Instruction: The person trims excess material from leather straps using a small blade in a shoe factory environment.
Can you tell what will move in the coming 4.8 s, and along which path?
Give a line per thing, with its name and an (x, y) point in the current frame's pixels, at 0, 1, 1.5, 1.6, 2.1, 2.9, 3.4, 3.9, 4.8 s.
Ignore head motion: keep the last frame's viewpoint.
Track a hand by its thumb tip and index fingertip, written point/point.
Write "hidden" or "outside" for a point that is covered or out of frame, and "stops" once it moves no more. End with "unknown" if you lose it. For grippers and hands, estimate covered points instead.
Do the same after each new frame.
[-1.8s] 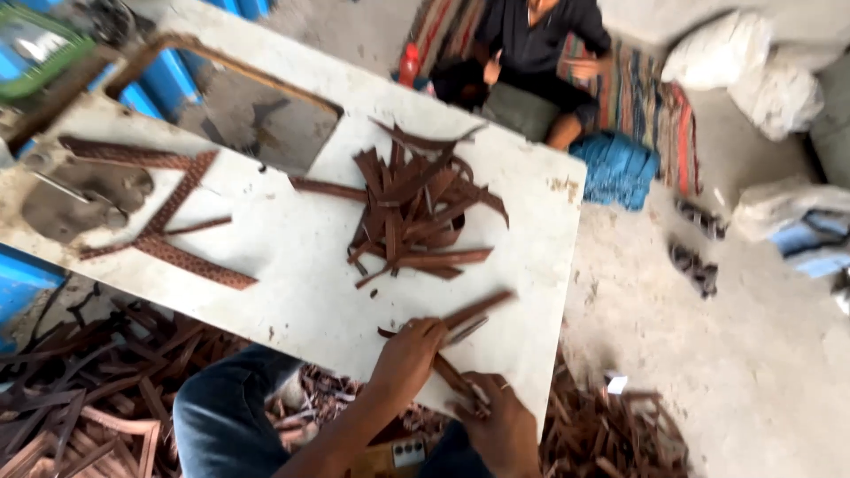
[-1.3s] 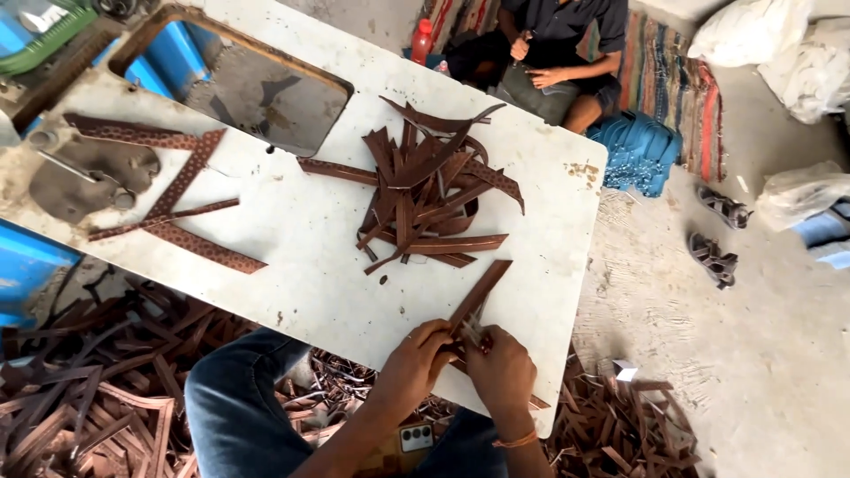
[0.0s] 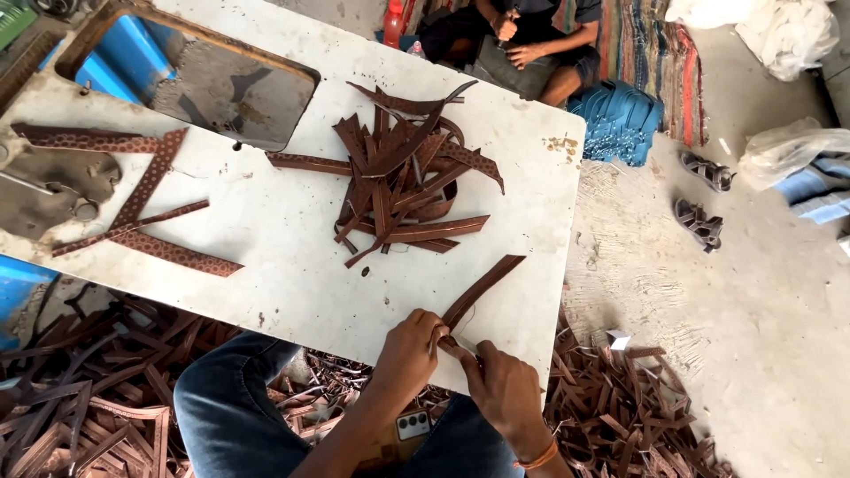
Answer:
small metal trimming blade: (467, 348) (460, 344) (457, 338) (457, 337) (458, 344) (453, 339) stops
thin brown leather strip: (433, 340) (414, 325) (420, 339) (419, 342) (424, 349) (423, 331) (411, 340) (403, 341) (391, 342)
left hand: (443, 328)/(439, 329) (431, 323)/(434, 329) (434, 328)/(433, 331) (434, 330)/(433, 332) (434, 334)/(432, 333) (425, 327)/(426, 323) (419, 324)/(420, 326) (415, 321)/(417, 327) (400, 319)/(408, 330)
right hand: (460, 350)/(482, 371) (459, 348)/(475, 361) (453, 345)/(479, 361) (452, 344)/(478, 361) (455, 346)/(472, 354) (449, 345)/(469, 361) stops

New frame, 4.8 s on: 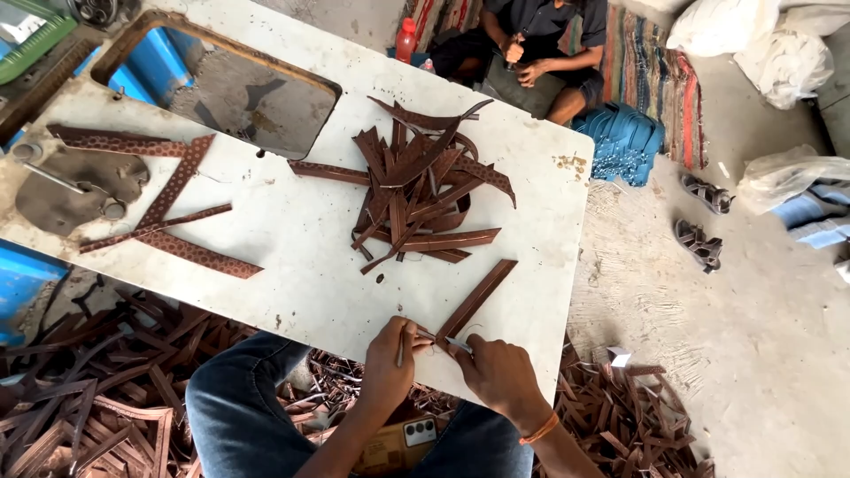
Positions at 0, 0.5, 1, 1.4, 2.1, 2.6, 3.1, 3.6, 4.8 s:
small metal trimming blade: (460, 345) (447, 343) (477, 361) (452, 400) (438, 256) (502, 374) (504, 339) (488, 350) (478, 357)
brown V-shaped leather strap: (444, 337) (443, 338) (442, 339) (408, 376) hidden hidden hidden hidden hidden
brown V-shaped leather strap: (404, 243) (404, 243) (404, 243) (404, 243) (404, 238) (445, 343) (448, 332) (448, 332) (454, 337)
thin brown leather strip: (402, 345) (410, 351) (267, 383) hidden hidden hidden hidden hidden hidden
thin brown leather strip: hidden hidden hidden hidden hidden (475, 338) (472, 332) (438, 342) (441, 350)
left hand: (411, 324)/(418, 335) (416, 328)/(420, 333) (282, 367)/(293, 370) (362, 392)/(371, 403) (249, 408)/(259, 403) (452, 351)/(443, 331) (455, 347)/(449, 331) (442, 340)/(445, 334) (454, 339)/(451, 342)
right hand: (452, 347)/(471, 365) (440, 349)/(461, 361) (450, 370)/(472, 348) (439, 406)/(443, 378) (439, 267)/(443, 240) (488, 371)/(497, 362) (503, 341)/(509, 320) (472, 350)/(474, 360) (472, 358)/(492, 375)

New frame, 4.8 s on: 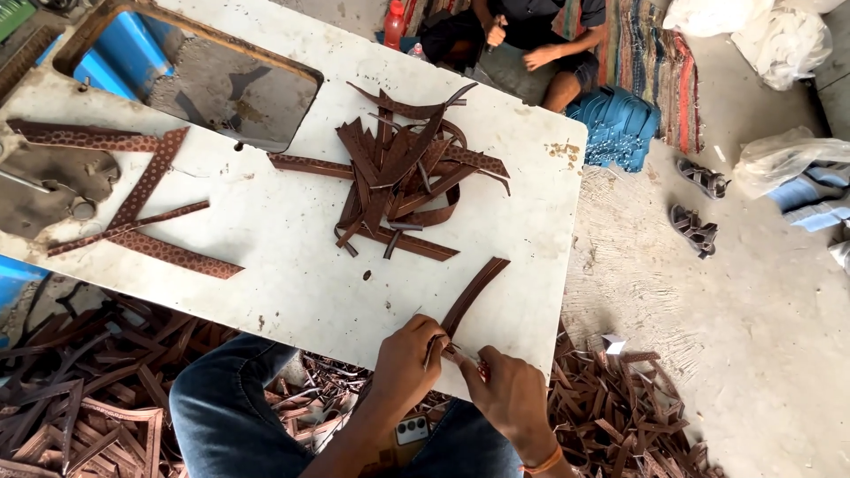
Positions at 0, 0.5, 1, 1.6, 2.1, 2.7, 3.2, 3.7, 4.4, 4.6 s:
thin brown leather strip: (430, 352) (434, 350) (425, 347) (437, 354) (436, 354) (444, 365) (424, 353) (412, 344) (419, 354) (424, 348)

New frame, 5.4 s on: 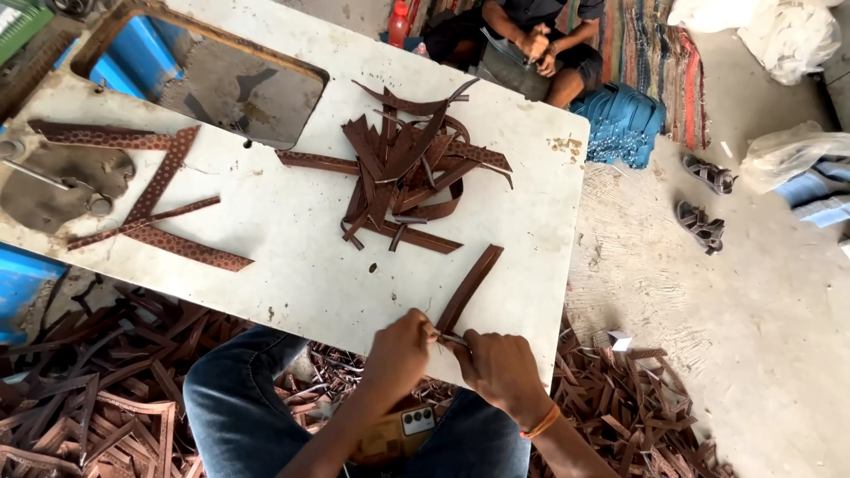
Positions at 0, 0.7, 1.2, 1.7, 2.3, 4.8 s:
brown V-shaped leather strap: (437, 112) (437, 112) (437, 112) (437, 112) (437, 112) (466, 294)
thin brown leather strip: (425, 332) (423, 336) (404, 344) (396, 343) (385, 358) hidden
left hand: (428, 330)/(424, 331) (427, 335)/(427, 337) (420, 331)/(424, 337) (414, 330)/(419, 338) (404, 343)/(414, 348) (427, 360)/(432, 348)
right hand: (452, 348)/(471, 362) (454, 343)/(471, 354) (449, 349)/(465, 355) (446, 349)/(463, 356) (448, 355)/(471, 331) (469, 346)/(463, 337)

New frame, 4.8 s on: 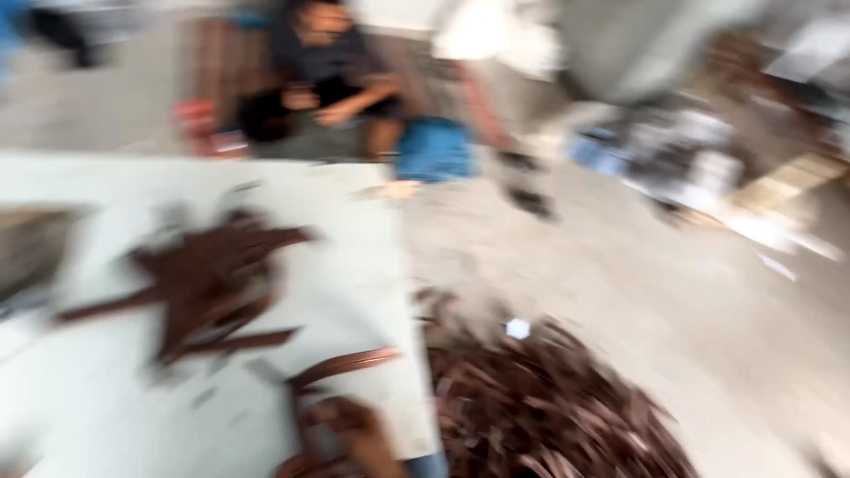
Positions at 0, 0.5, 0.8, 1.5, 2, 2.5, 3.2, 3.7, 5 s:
small metal trimming blade: hidden (382, 411) (377, 423) (357, 404) (335, 418) (327, 422) (328, 420) (322, 420) (326, 415)
brown V-shaped leather strap: (299, 385) (275, 396) (306, 405) (294, 416) (296, 416) (303, 414) stops
thin brown leather strip: hidden (274, 393) (294, 415) (271, 433) (278, 439) (293, 435) stops
left hand: outside/(291, 459) (290, 416)/(302, 410) (322, 431)/(321, 442) (305, 432)/(293, 423) (288, 428)/(292, 427) stops
right hand: (337, 430)/(328, 423) (384, 412)/(375, 415) (368, 426)/(374, 401) (343, 420)/(342, 425) (327, 411)/(330, 429) (326, 427)/(347, 426) (327, 429)/(351, 429) (316, 429)/(347, 436) (320, 423)/(353, 425)

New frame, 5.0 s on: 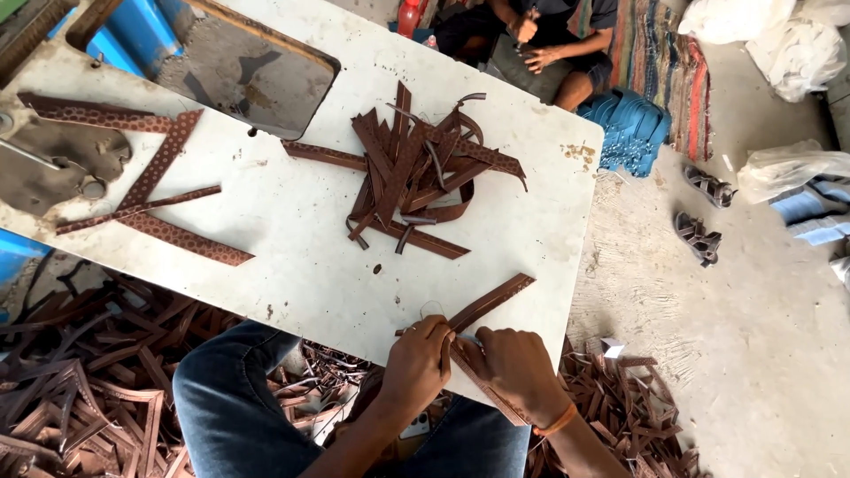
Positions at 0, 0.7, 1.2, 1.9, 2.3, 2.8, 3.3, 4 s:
small metal trimming blade: (469, 340) (473, 338) (463, 333) (466, 345) (462, 341) (457, 334) (476, 362) (458, 337)
thin brown leather strip: (442, 344) (440, 343) (441, 341) (437, 343) (429, 336) (432, 330) (438, 333) (411, 319)
left hand: (449, 335)/(447, 333) (445, 332)/(443, 332) (447, 334)/(443, 332) (444, 333)/(439, 330) (435, 323)/(436, 329) (433, 325)/(436, 324) (451, 326)/(448, 327) (433, 322)/(431, 324)
right hand: (464, 344)/(486, 361) (468, 346)/(487, 359) (458, 340)/(478, 361) (462, 352)/(481, 362) (465, 348)/(480, 362) (458, 343)/(478, 358) (468, 364)/(479, 375) (453, 343)/(470, 358)

